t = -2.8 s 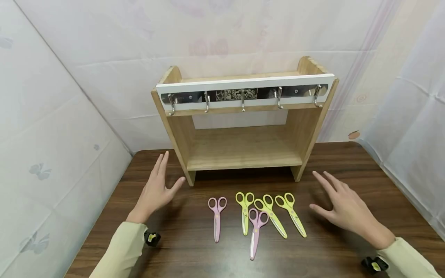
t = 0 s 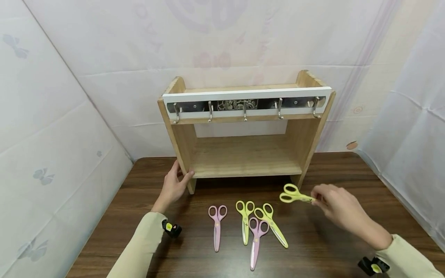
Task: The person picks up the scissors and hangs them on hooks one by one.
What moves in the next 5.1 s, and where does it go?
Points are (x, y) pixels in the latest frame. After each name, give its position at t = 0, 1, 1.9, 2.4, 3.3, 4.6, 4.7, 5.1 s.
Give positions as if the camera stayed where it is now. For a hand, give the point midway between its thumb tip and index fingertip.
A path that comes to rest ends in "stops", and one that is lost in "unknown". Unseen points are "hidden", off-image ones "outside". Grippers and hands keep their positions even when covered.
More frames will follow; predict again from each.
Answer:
yellow scissors: (300, 197) (314, 133) (311, 134) stops
right hand: (308, 203) (314, 143) (310, 144) (306, 147) (308, 147) (268, 218) (266, 220) (266, 226)

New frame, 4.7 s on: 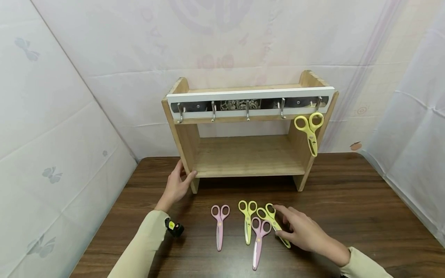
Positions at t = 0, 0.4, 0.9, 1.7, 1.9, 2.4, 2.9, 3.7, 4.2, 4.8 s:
yellow scissors: (274, 224) (274, 223) (273, 222) (277, 219) (280, 217) (281, 217) (283, 214) (294, 156) (289, 138) (284, 137)
right hand: (268, 220) (268, 226) (269, 226) (276, 220) (281, 224) (286, 227) (287, 220) (298, 164) (290, 147) (284, 147)

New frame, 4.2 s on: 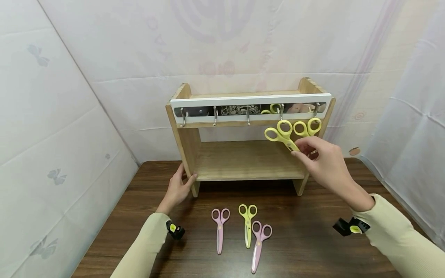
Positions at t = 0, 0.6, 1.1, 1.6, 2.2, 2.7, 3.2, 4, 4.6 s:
yellow scissors: (288, 142) (284, 141) (281, 140) (279, 140) stops
right hand: (289, 151) (284, 151) (281, 152) (277, 155) (276, 156) (277, 161) (267, 202) (246, 253) (250, 254)

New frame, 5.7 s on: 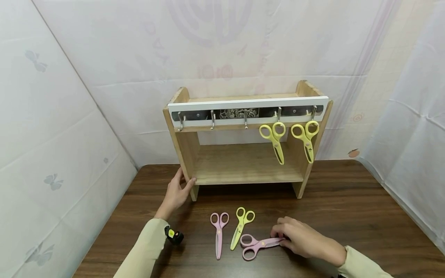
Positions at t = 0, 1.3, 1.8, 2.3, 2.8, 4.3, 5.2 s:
pink scissors: (261, 245) (264, 237) (262, 215) (259, 188) (254, 154) (246, 143) (245, 142)
right hand: (272, 243) (276, 236) (272, 211) (270, 180) (265, 162) (248, 162) (246, 160)

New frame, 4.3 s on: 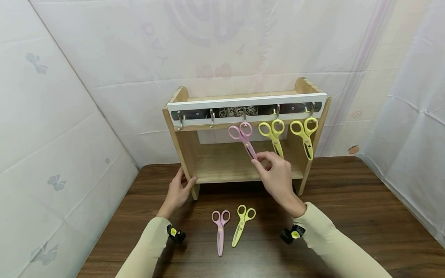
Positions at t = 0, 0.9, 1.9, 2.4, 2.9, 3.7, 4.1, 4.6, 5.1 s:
yellow scissors: (241, 224) (241, 224) (241, 224) (241, 224) (241, 224) (249, 230) (256, 231) (258, 227) (258, 223)
right hand: (248, 160) (246, 158) (248, 175) (231, 218) (229, 233) (238, 242) (257, 236) (262, 230) (262, 230)

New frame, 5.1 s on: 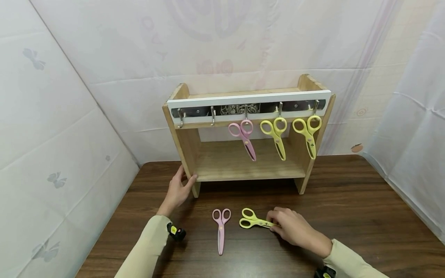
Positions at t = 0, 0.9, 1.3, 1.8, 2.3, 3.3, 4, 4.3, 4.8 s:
yellow scissors: (259, 222) (248, 192) (237, 174) (222, 145) (221, 146) (217, 142) stops
right hand: (264, 229) (255, 192) (242, 176) (225, 156) (223, 157) (220, 160) stops

